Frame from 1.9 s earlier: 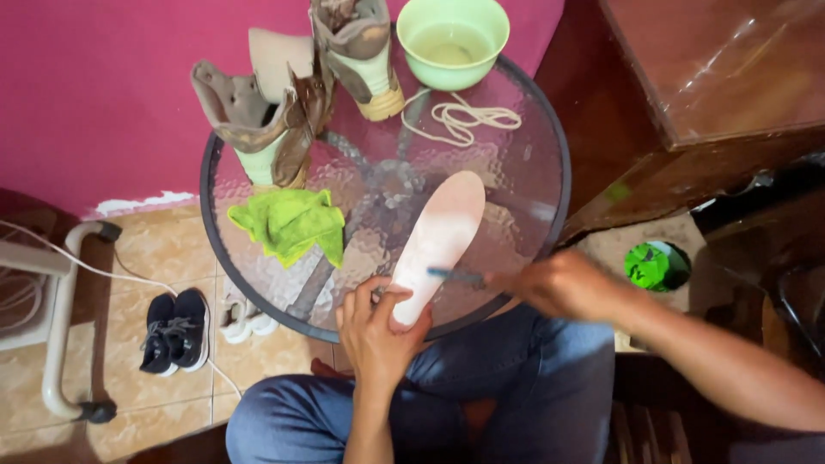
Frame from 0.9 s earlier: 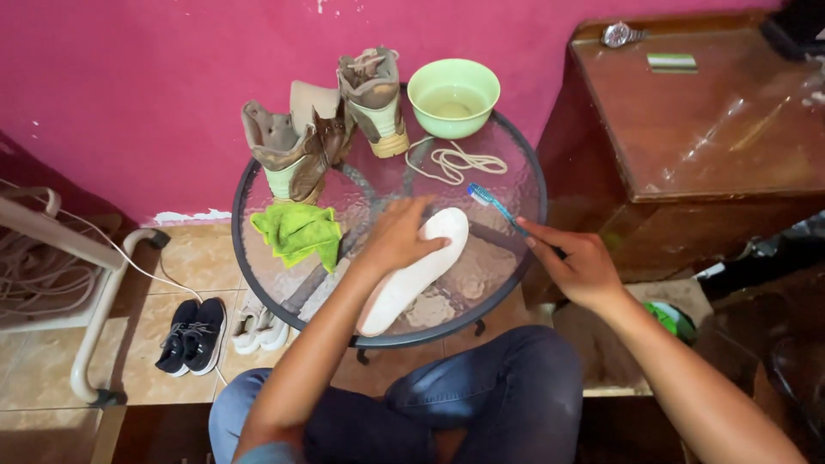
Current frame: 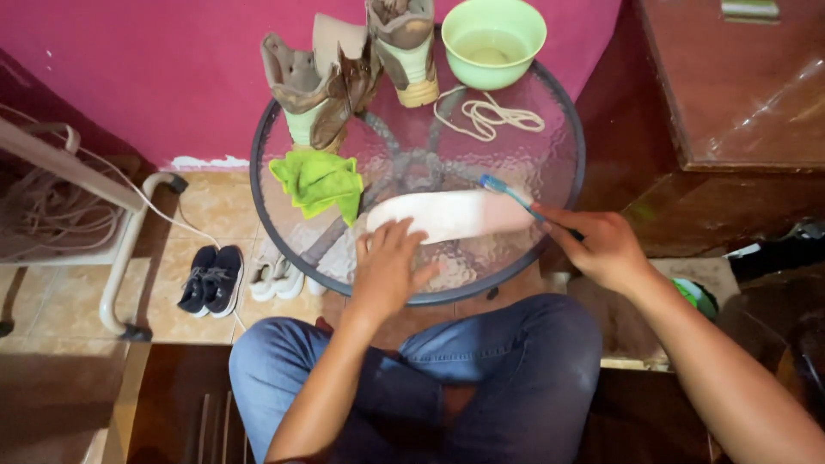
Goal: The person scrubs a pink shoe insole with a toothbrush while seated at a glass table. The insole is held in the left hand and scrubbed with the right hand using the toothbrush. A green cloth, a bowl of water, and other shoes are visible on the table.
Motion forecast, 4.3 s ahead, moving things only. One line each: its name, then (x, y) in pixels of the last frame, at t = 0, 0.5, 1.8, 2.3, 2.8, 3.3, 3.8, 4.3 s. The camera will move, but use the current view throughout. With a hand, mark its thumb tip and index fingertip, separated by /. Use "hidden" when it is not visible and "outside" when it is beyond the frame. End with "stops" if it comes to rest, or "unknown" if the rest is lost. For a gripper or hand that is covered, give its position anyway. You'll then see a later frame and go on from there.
pink shoe insole: (449, 215) (444, 232) stops
blue toothbrush: (526, 205) (515, 207) (471, 235) (506, 225) (511, 198) (508, 207) (479, 235) (489, 235)
left hand: (442, 272)/(426, 240) (445, 317)/(435, 272) (427, 293)/(420, 274) stops
right hand: (548, 224)/(535, 208) (535, 222)/(524, 209) (501, 238)/(497, 233) (500, 242)/(507, 249) (504, 227)/(517, 230) (518, 230)/(525, 235) (504, 242)/(511, 248) (505, 250)/(510, 256)

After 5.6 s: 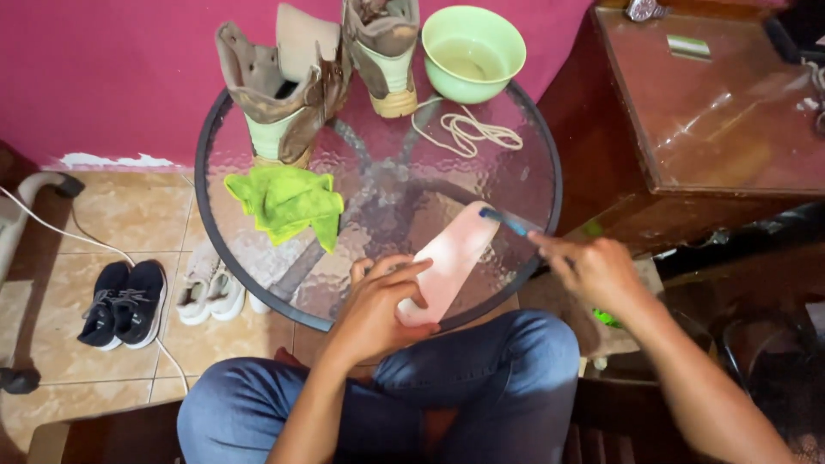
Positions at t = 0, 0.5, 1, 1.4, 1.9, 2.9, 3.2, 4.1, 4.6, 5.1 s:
blue toothbrush: (523, 231) (526, 237) (517, 248) (525, 240) (530, 234) (528, 233) (510, 238) (508, 233) (511, 225) (520, 231)
right hand: (532, 278)/(521, 273) (546, 272)/(532, 267) (548, 269)/(532, 263) (544, 274)/(534, 269) (541, 268)/(538, 266) (546, 269)/(542, 265) (526, 267)/(523, 265) (513, 255)/(510, 253) (523, 255)/(518, 254) (545, 254)/(535, 249)

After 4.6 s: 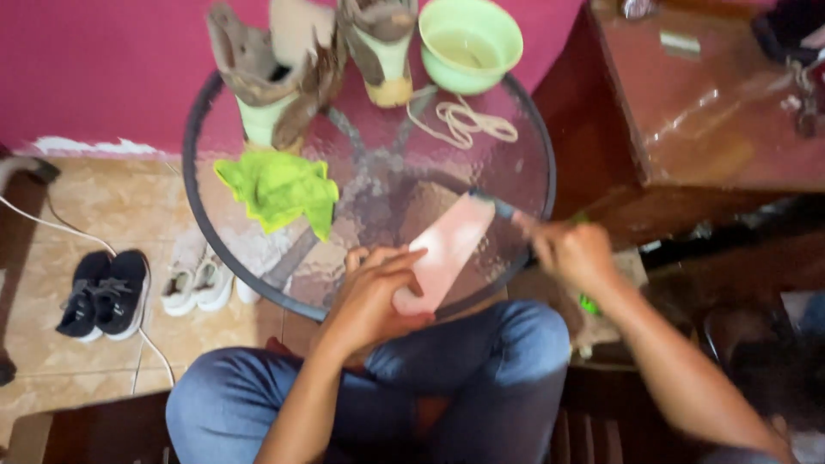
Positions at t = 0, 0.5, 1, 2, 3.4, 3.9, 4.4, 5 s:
blue toothbrush: (512, 214) (521, 220) (521, 220) (498, 232) (510, 201) (505, 217) (496, 229) (515, 210)
right hand: (523, 244)/(518, 244) (545, 244)/(535, 239) (552, 242)/(545, 239) (526, 244)/(535, 249) (516, 236)/(527, 246) (517, 245)/(508, 235) (522, 247)/(522, 249) (535, 235)/(525, 226)

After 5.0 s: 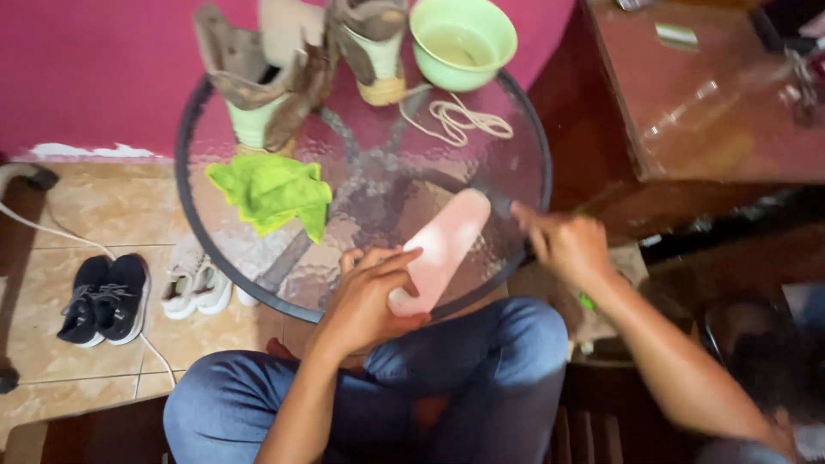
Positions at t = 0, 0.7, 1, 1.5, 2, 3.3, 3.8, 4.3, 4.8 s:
pink shoe insole: (440, 251) (442, 252) (439, 249) (440, 250) (441, 248) (432, 241) (408, 239) (402, 238) (400, 240)
blue toothbrush: (509, 208) (495, 229) (490, 231) (500, 225) (512, 218) (472, 280) (516, 212) (479, 225) (496, 213)
left hand: (420, 322)/(412, 297) (424, 320)/(412, 298) (420, 322)/(411, 296) (419, 322)/(413, 296) (419, 318)/(413, 294) (418, 315)/(409, 275) (397, 300)/(387, 271) (464, 317)/(444, 259) (456, 322)/(442, 263)
right hand: (530, 233)/(520, 223) (523, 249)/(518, 246) (516, 248)/(526, 253) (529, 240)/(524, 238) (536, 245)/(528, 243) (508, 282)/(515, 292) (538, 242)/(530, 239) (508, 260)/(488, 241) (501, 265)/(524, 269)

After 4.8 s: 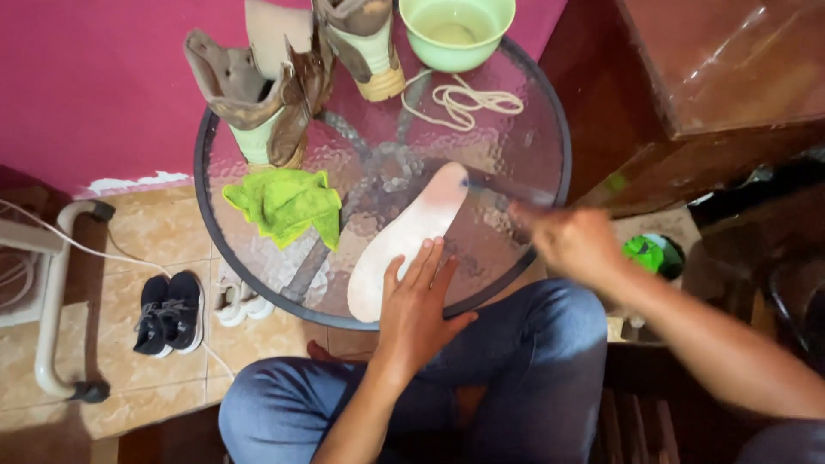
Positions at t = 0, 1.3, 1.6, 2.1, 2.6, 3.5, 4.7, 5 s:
pink shoe insole: (409, 241) (409, 242) (408, 242) (385, 256) (396, 251) (403, 218) (400, 218) (422, 222)
blue toothbrush: (505, 201) (505, 201) (507, 195) (490, 232) (506, 225) (509, 235) (530, 221) (519, 222)
left hand: (474, 318)/(453, 260) (473, 317)/(453, 263) (467, 316)/(451, 263) (463, 302)/(448, 271) (501, 307)/(477, 237) (503, 282)/(477, 233) (499, 285)/(475, 233) (461, 394)/(472, 352)
right hand: (516, 254)/(541, 256) (523, 233)/(520, 226) (531, 227)/(510, 206) (525, 250)/(499, 236) (536, 241)/(524, 232) (546, 250)/(536, 240) (558, 240)/(545, 234) (551, 240)/(535, 227)

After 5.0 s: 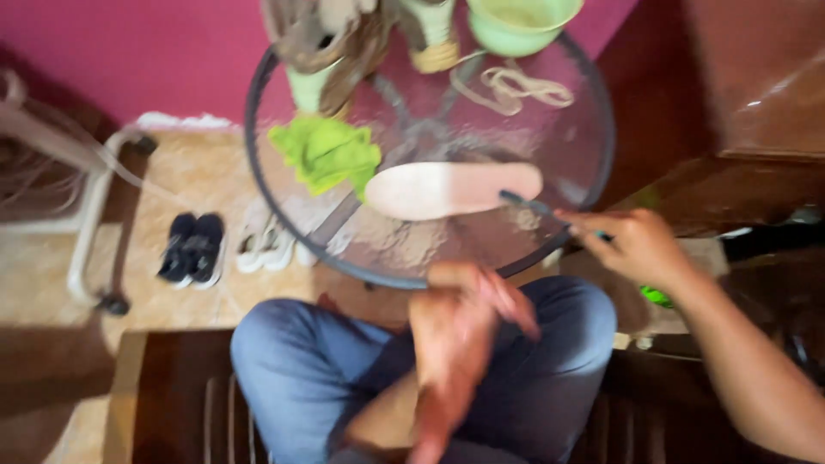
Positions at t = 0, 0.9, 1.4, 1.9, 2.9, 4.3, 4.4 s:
blue toothbrush: (547, 211) (547, 213) (550, 213) (553, 221) (563, 190) (563, 197) (553, 213)
right hand: (576, 233)/(562, 219) (576, 229)/(561, 212) (578, 233)/(565, 219) (588, 241)/(577, 235) (585, 217)/(586, 215) (586, 234)/(572, 219) (584, 239)/(569, 224)

